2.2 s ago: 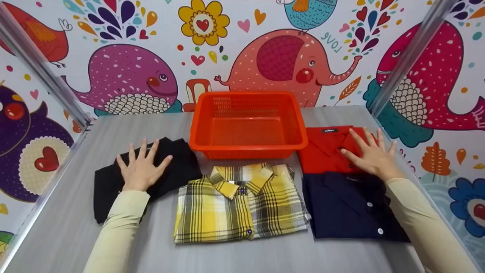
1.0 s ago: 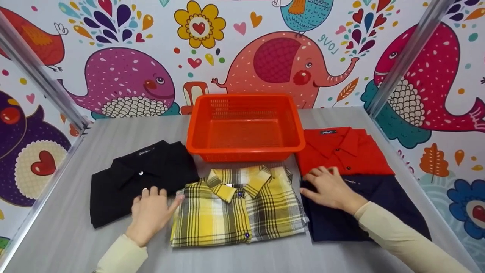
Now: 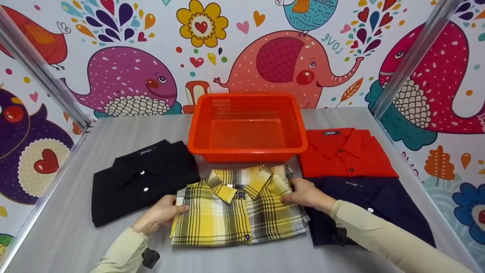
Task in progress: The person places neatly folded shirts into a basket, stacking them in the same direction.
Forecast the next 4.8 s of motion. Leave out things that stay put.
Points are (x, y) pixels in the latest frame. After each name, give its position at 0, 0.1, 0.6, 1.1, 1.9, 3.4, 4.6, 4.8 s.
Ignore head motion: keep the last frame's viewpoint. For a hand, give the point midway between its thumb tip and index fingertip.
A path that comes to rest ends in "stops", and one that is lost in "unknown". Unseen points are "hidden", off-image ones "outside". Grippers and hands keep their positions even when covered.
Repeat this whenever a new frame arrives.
yellow plaid folded shirt: (238, 208) (237, 207) (243, 207) (249, 196) (251, 144) (247, 122) (246, 131) (246, 131)
left hand: (187, 210) (187, 208) (188, 202) (190, 191) (195, 139) (199, 115) (177, 132) (171, 137)
right hand: (285, 199) (285, 198) (285, 195) (295, 188) (302, 141) (288, 112) (318, 130) (331, 136)

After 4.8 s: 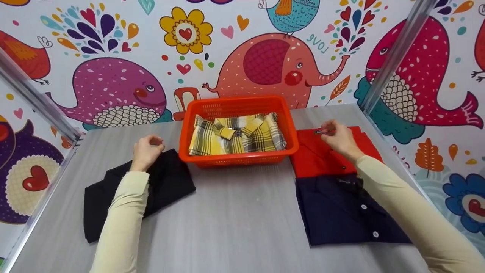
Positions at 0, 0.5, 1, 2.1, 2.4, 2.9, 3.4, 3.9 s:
navy blue folded shirt: (352, 209) (352, 209) (352, 209) (357, 209) (354, 209) (346, 209) (335, 210) (321, 208)
left hand: (162, 146) (168, 171) (202, 193) (276, 204) (289, 212) (292, 212) (282, 205) (267, 203)
right hand: (321, 135) (347, 152) (374, 160) (402, 200) unknown

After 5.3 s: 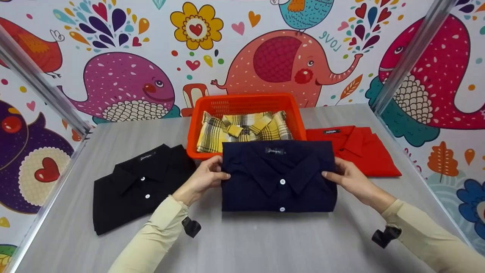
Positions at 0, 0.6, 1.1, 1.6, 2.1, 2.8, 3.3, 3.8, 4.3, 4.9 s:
navy blue folded shirt: (279, 177) (268, 156) (259, 138) (252, 119) (246, 120) (247, 126) (247, 132) stops
left hand: (228, 176) (217, 156) (210, 136) (203, 119) (198, 120) (204, 127) (200, 129) (184, 141) (181, 151) (194, 172)
right hand: (320, 170) (309, 148) (300, 132) (293, 112) (285, 114) (283, 122) (294, 124) (306, 135) (320, 139) (347, 149)

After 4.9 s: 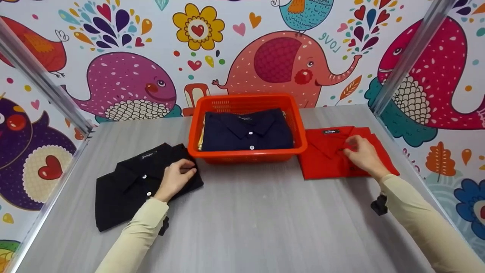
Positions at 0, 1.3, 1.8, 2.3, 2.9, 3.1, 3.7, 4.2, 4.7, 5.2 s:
red folded shirt: (346, 153) hidden hidden (349, 166) (348, 172) (348, 175) (345, 190) (340, 195) (314, 193) (292, 194)
left hand: (195, 171) (239, 182) (252, 185) (278, 179) (298, 174) (299, 176) (306, 187) (296, 194) (273, 198) (251, 203)

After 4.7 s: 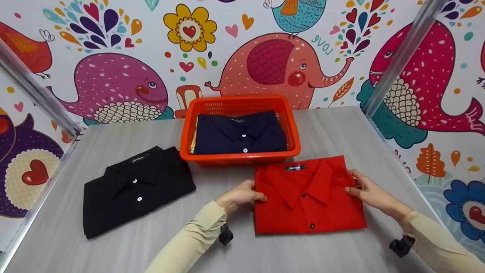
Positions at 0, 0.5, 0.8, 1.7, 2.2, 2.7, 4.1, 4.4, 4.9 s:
red folded shirt: (308, 196) (286, 197) (278, 199) (255, 154) (243, 125) (243, 118) (242, 133) stops
left hand: (266, 202) (244, 207) (235, 208) (213, 157) (200, 123) (200, 118) (173, 144) (160, 150) (136, 169)
right hand: (343, 184) (325, 184) (319, 186) (302, 151) (290, 121) (288, 112) (306, 139) (310, 147) (309, 152)

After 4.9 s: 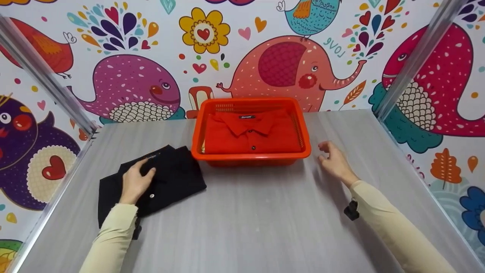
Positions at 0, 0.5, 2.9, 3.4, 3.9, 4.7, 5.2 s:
black folded shirt: (150, 187) (150, 186) (180, 204) (180, 204) (179, 204) (188, 210) (203, 207)
left hand: (149, 166) (118, 186) (137, 205) (138, 205) unknown
right hand: (320, 155) (318, 158) (240, 202) (227, 196) (219, 193) (222, 193) (241, 189)

